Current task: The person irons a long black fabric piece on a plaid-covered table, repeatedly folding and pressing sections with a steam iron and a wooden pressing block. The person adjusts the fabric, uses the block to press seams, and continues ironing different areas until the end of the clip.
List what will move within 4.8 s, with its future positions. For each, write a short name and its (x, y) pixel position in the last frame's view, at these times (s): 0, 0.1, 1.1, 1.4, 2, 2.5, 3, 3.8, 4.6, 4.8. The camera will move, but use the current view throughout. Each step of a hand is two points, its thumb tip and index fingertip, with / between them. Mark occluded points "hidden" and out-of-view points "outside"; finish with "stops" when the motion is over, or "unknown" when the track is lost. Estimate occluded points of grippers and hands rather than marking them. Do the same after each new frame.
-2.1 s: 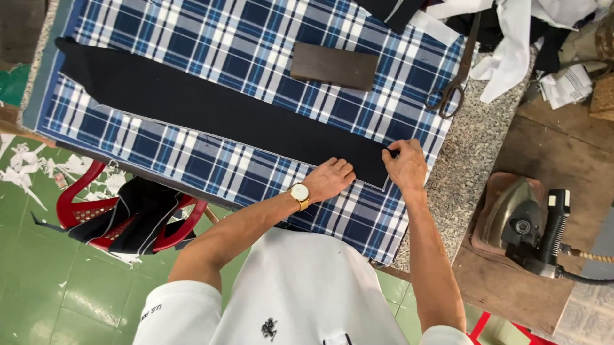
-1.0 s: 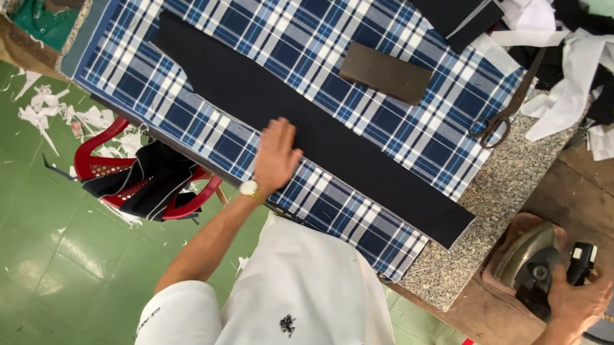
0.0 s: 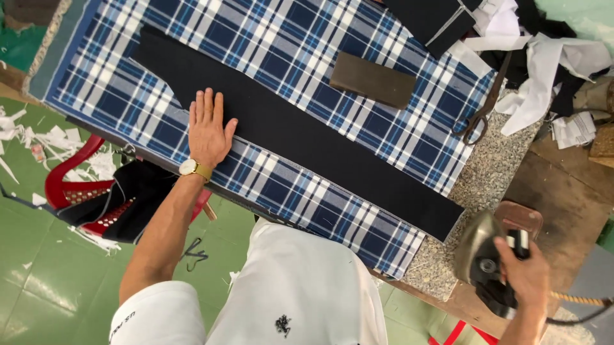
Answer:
steam iron: (489, 264) (472, 256) (209, 95) (240, 131) (371, 192) (319, 140) (260, 88) (307, 121) (393, 192) (385, 187)
dark wooden pressing block: (372, 80) (372, 80) (372, 80) (372, 80) (372, 80) (372, 80) (372, 80) (372, 80) (328, 126) (302, 111)
left hand: (235, 120)/(219, 94) (234, 118)/(217, 92) (163, 113)/(159, 102) (199, 108)/(193, 99) (219, 117)/(209, 110) (218, 117)/(209, 109) (217, 117)/(207, 110) (266, 77)/(258, 61) (308, 134)/(332, 102) (280, 121)/(301, 89)
right hand: (497, 240)/(507, 246) (477, 232)/(491, 234) (166, 93)/(179, 79) (200, 142)/(215, 133) (349, 179)/(364, 170) (289, 129)/(305, 118) (228, 74)/(247, 64) (272, 108)/(288, 109) (369, 183)/(378, 185) (357, 180)/(366, 179)

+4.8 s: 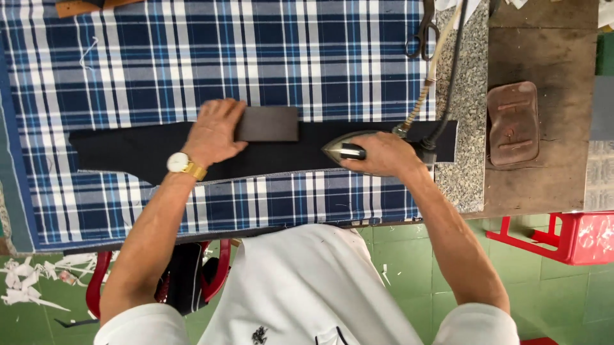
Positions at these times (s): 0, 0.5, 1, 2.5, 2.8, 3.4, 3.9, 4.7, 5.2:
long black fabric piece: (261, 155) (261, 155) (261, 155) (261, 155) (261, 155) (243, 155) (219, 150) (173, 141) (173, 141)
steam iron: (372, 153) (290, 160) (324, 160) (486, 194) (490, 203) (439, 194) (425, 193) (339, 133) (396, 139)
dark wooden pressing block: (259, 124) (220, 117) (220, 118) (372, 43) stops
left hand: (245, 146)/(245, 106) (203, 142)/(198, 105) (205, 143)/(199, 105) (316, 83)/(303, 66) (208, 130)/(198, 115) (189, 141)/(169, 138) unknown
right hand: (343, 162)/(352, 155) (250, 183)/(264, 169) (290, 178)/(304, 168) (458, 183)/(467, 188) (468, 188)/(483, 198) (423, 179)/(434, 187) (407, 177)/(418, 180) (306, 120)/(324, 113) (373, 115)/(391, 120)

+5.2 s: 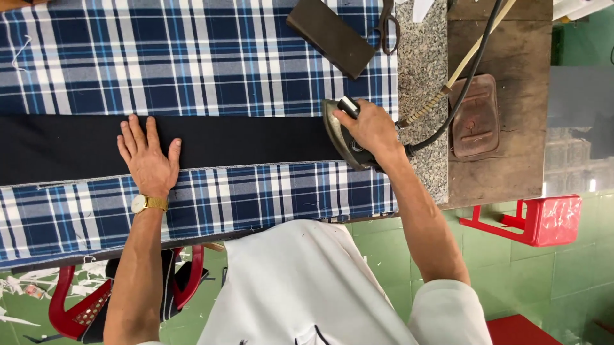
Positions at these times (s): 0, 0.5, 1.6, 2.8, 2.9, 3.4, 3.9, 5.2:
steam iron: (357, 136) (363, 136) (382, 139) (412, 142) (426, 145) (484, 124) stops
dark wooden pressing block: (330, 36) (330, 36) (332, 37) (327, 135) (341, 135) (343, 135) stops
left hand: (180, 137)/(151, 116) (247, 99)/(228, 69) (328, 56)/(350, 24) (347, 141)/(307, 119) (360, 141)/(323, 119) (364, 142)/(327, 118) stops
right hand: (332, 113)/(351, 117) (342, 118)/(358, 124) (359, 124)/(375, 129) (392, 128)/(406, 136) (410, 127)/(423, 136) (490, 90)/(498, 106) (501, 84)/(507, 103) (512, 78)/(509, 106)

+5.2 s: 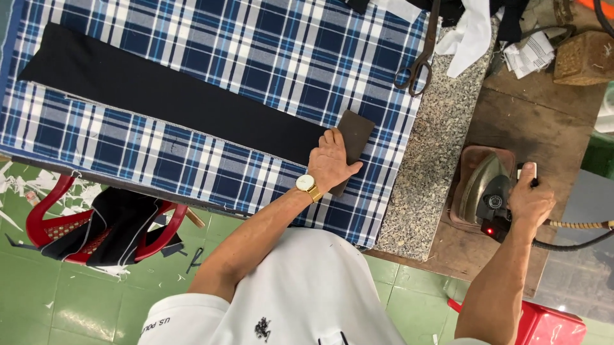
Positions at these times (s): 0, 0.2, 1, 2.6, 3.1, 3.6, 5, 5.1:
long black fabric piece: (180, 101) (180, 101) (180, 101) (180, 101) (180, 101) (180, 101) (214, 165) (241, 158)
dark wooden pressing block: (349, 150) (348, 150) (348, 150) (346, 142) (295, 43) stops
left hand: (364, 164)/(334, 128) (363, 165)/(334, 129) (363, 164)/(334, 128) (354, 160)/(338, 124) (305, 115)/(302, 99) (190, 123)/(176, 106) (101, 167)/(127, 134) (96, 185)/(121, 155)
right hand: (532, 161)/(522, 189) (531, 162)/(525, 187) (532, 160)/(523, 187) (403, 174)/(403, 165) unknown

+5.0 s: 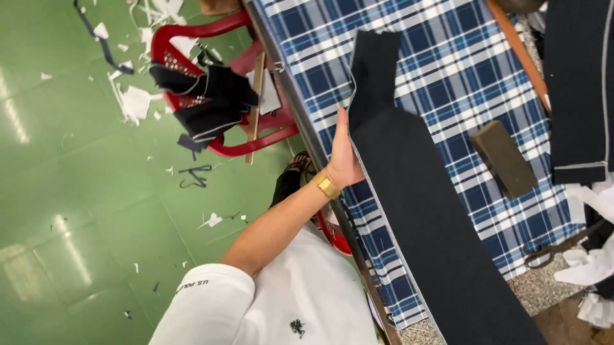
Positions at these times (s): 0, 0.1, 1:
long black fabric piece: (422, 201) (423, 207) (220, 130)
left hand: (342, 111)/(385, 114) (328, 119)/(364, 120) (82, 122)/(74, 108)

